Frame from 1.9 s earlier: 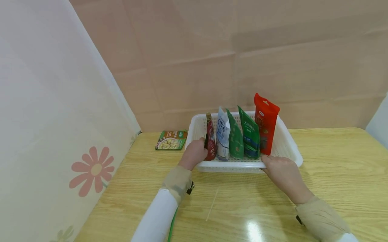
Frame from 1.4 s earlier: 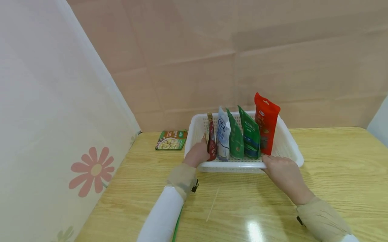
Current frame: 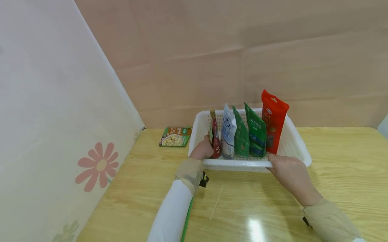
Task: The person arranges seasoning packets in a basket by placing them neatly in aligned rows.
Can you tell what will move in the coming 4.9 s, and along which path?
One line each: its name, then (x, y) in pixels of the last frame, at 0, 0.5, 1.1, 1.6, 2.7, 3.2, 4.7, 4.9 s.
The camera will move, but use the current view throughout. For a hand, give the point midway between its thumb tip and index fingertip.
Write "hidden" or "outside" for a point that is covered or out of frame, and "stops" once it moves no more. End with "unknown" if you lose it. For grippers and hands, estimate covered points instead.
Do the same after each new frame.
left hand: (215, 143) (216, 145) (218, 149) (212, 150) (203, 137) (181, 144) (182, 147) (182, 148)

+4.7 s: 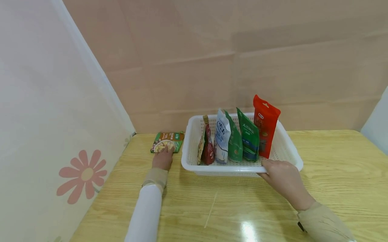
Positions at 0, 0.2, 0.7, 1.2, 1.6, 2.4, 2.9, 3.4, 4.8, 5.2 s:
green and orange soup packet: (168, 142) (168, 143) (168, 146) (169, 147) (170, 150) (170, 138) (156, 137) (155, 143) (167, 130) (182, 132)
left hand: (174, 153) (174, 153) (174, 155) (173, 153) (173, 155) (166, 147) (159, 148) (155, 146) (173, 131) (187, 136)

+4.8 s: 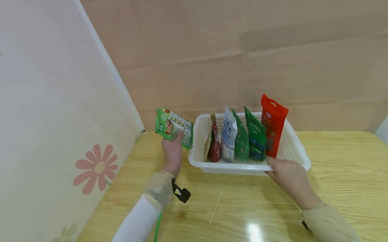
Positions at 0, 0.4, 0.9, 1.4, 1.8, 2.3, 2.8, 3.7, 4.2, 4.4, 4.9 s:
green and orange soup packet: (175, 128) (189, 129) (199, 129) (202, 130) (206, 130) (209, 133) (210, 133) (209, 136) stops
left hand: (181, 128) (194, 134) (203, 137) (206, 138) (208, 137) (209, 138) (210, 139) (209, 144) (209, 143) (209, 144) (212, 149)

